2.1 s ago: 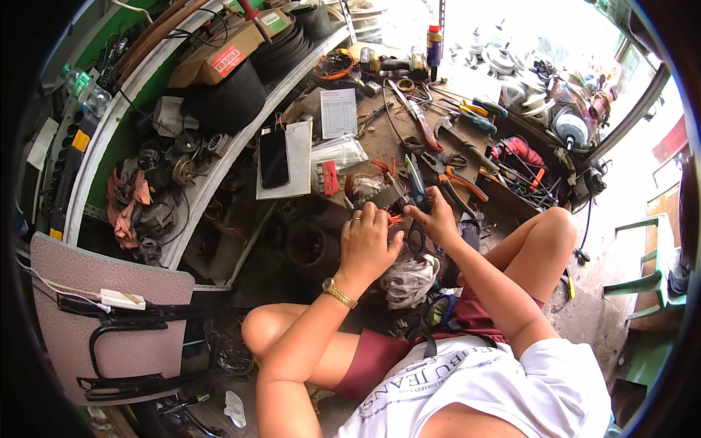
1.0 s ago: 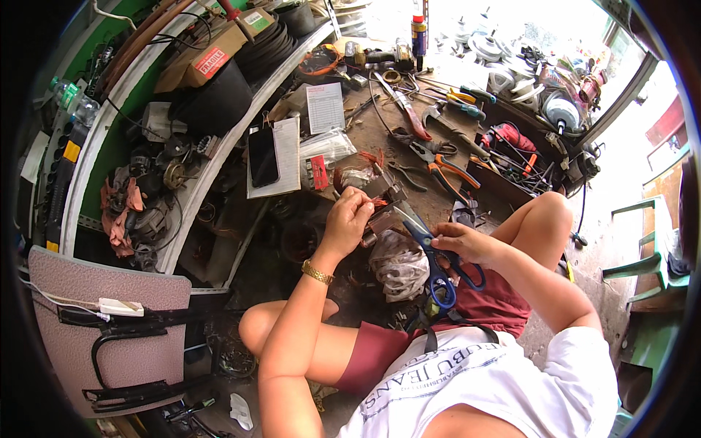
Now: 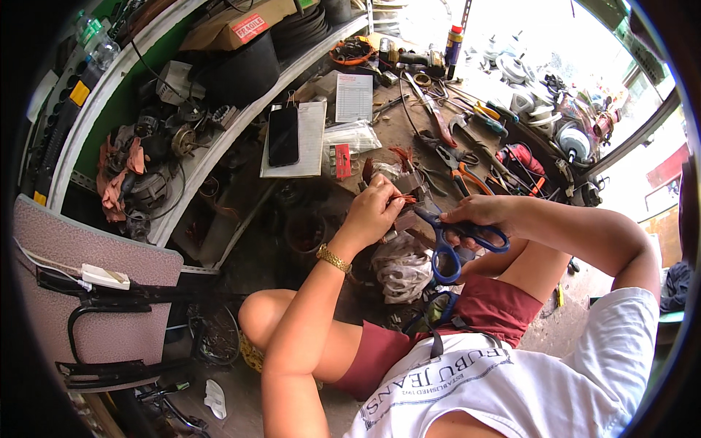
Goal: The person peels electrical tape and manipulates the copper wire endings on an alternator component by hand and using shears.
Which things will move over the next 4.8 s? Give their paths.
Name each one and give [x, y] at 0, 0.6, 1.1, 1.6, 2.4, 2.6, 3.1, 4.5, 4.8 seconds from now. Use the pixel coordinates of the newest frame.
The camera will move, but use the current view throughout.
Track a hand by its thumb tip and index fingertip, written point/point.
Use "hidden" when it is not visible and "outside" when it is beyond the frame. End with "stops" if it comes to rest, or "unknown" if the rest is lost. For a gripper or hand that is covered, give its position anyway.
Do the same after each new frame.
blue-handled shears: [444, 230] [429, 233] [425, 242] [425, 240] [413, 239] [411, 238] [466, 224] [408, 161] [411, 156]
bundle of copper wire: [406, 200] [406, 200] [407, 206] [403, 201] [400, 201] [401, 199] hidden [396, 212] [400, 203]
metal stator with copper windings: [403, 189] [403, 189] [403, 189] [403, 189] [403, 189] [403, 189] [397, 188] [412, 190] [419, 198]
left hand: [402, 200]/[396, 199] [402, 201]/[396, 198] [401, 208]/[397, 205] [398, 200]/[393, 198] [393, 200]/[389, 200] [394, 202]/[389, 198] [402, 209]/[394, 211] [394, 218]/[383, 228] [397, 221]/[386, 231]
right hand: [439, 217]/[447, 237] [426, 225]/[430, 240] [423, 234]/[428, 244] [422, 231]/[430, 242] [417, 248]/[424, 243] [415, 248]/[421, 239] [469, 231]/[471, 218] [389, 193]/[414, 159] [393, 186]/[418, 153]

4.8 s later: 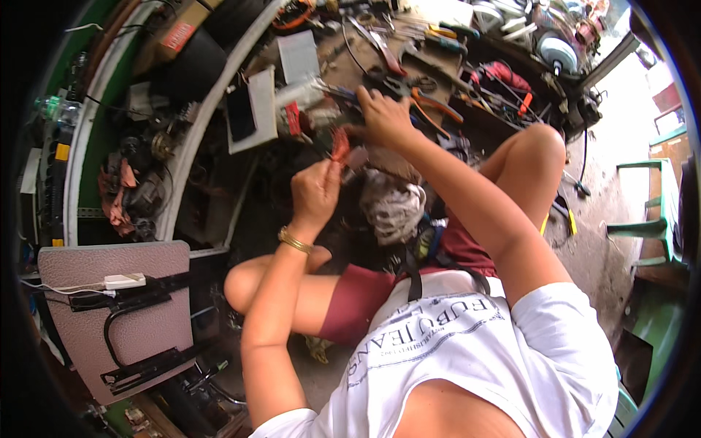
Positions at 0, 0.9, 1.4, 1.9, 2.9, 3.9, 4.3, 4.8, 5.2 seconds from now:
blue-handled shears: [350, 96] [402, 85] [345, 77] stops
bundle of copper wire: [340, 146] [207, 127] [251, 96] [249, 91] [315, 169] [275, 124] [320, 148] [325, 158] [335, 144]
metal stator with copper windings: [341, 137] [300, 135] stops
left hand: [339, 164]/[334, 176] [184, 127]/[192, 142] [251, 96]/[261, 102] [229, 79]/[243, 91] [281, 151]/[333, 165] [273, 130]/[279, 137] [308, 155]/[314, 177] [317, 145]/[348, 156] [336, 154]/[346, 158]
right hand: [343, 131]/[362, 91] [397, 87]/[404, 73] [271, 106]/[233, 72] [268, 108]/[250, 75] [329, 153]/[305, 151] [340, 45]/[330, 48] [330, 114]/[296, 126] [331, 141]/[321, 128] [338, 134]/[338, 120]

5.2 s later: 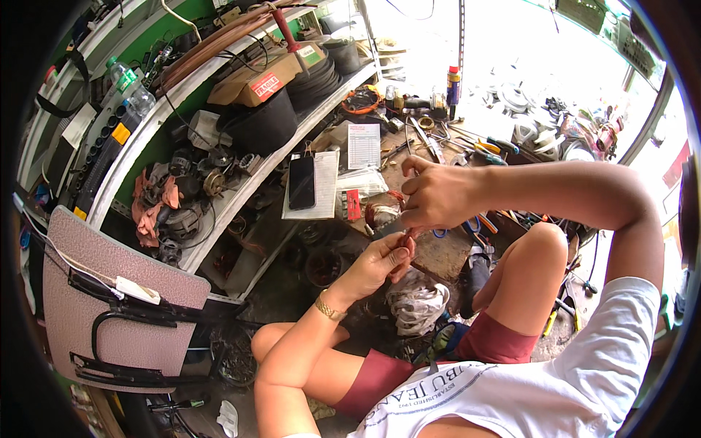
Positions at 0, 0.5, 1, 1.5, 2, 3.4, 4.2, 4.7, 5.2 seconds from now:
bundle of copper wire: [407, 240] [377, 207] [374, 198] [376, 203] [370, 212] [380, 220] [382, 251] [351, 233] [356, 237]
left hand: [407, 249]/[413, 254] [373, 211]/[373, 204] [370, 207]/[372, 195] [363, 210]/[370, 204] [361, 211]/[365, 207] [385, 232]/[383, 225] [368, 233]/[368, 237] [349, 240]/[344, 242] [357, 242]/[354, 241]
right hand: [412, 232]/[413, 220] [389, 198]/[383, 215] [392, 204]/[387, 204] [378, 200]/[381, 206] [378, 245]/[375, 200] [391, 222]/[397, 213] [383, 238]/[407, 270] [390, 213]/[370, 228] [359, 213]/[354, 234]

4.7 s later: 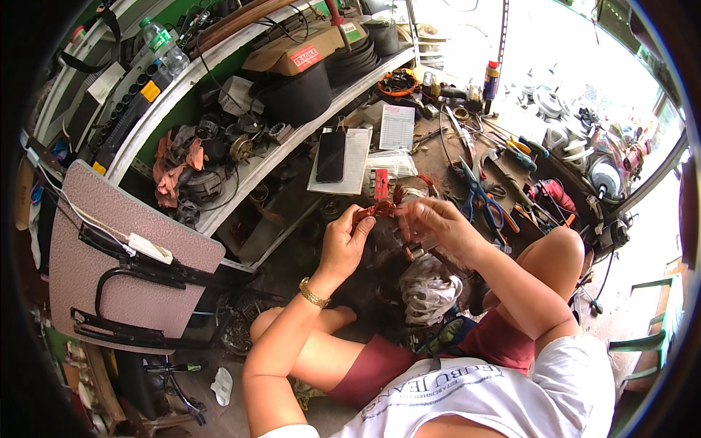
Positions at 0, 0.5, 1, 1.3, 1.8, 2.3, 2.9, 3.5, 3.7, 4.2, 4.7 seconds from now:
blue-handled shears: [476, 192] [476, 192] [476, 192] [476, 192] [476, 192] [476, 192] [476, 192] [479, 191] [484, 191] [472, 246] [464, 240]
bundle of copper wire: [379, 210] [383, 215] [392, 237] [329, 216] hidden hidden hidden hidden hidden hidden hidden
metal stator with copper windings: [414, 204] [414, 204] [414, 204] [414, 204] [414, 204] [414, 204] [429, 210] [428, 209] [425, 210] stops
left hand: [376, 217]/[370, 219] [383, 221]/[381, 219] [390, 236]/[392, 234] [321, 220]/[320, 221] [339, 235]/[339, 238] [347, 234]/[344, 229] [414, 240]/[417, 227] [419, 245]/[417, 230] [421, 249]/[415, 233] [422, 246]/[420, 231] [423, 246]/[421, 232]
right hand: [422, 195]/[398, 208] [390, 191]/[381, 212] [374, 203]/[390, 213] [414, 183]/[419, 164] [491, 164]/[491, 153] [465, 221]/[450, 209] [444, 235]/[427, 221] [493, 206]/[490, 190] [502, 203]/[497, 189] [503, 253]/[493, 251] [500, 249]/[484, 245]

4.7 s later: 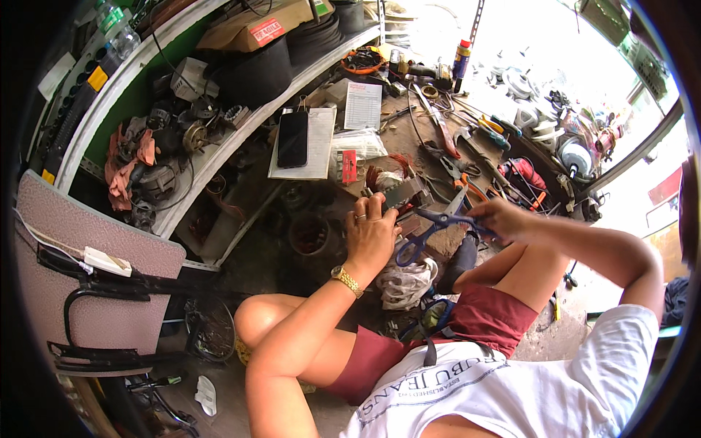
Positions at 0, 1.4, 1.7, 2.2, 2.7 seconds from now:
blue-handled shears: [442, 222] [436, 241] [432, 239] [431, 237] [440, 241]
right hand: [480, 229]/[462, 226] [467, 254]/[455, 245] [459, 254]/[448, 241] [459, 250]/[449, 237] [463, 259]/[453, 247]

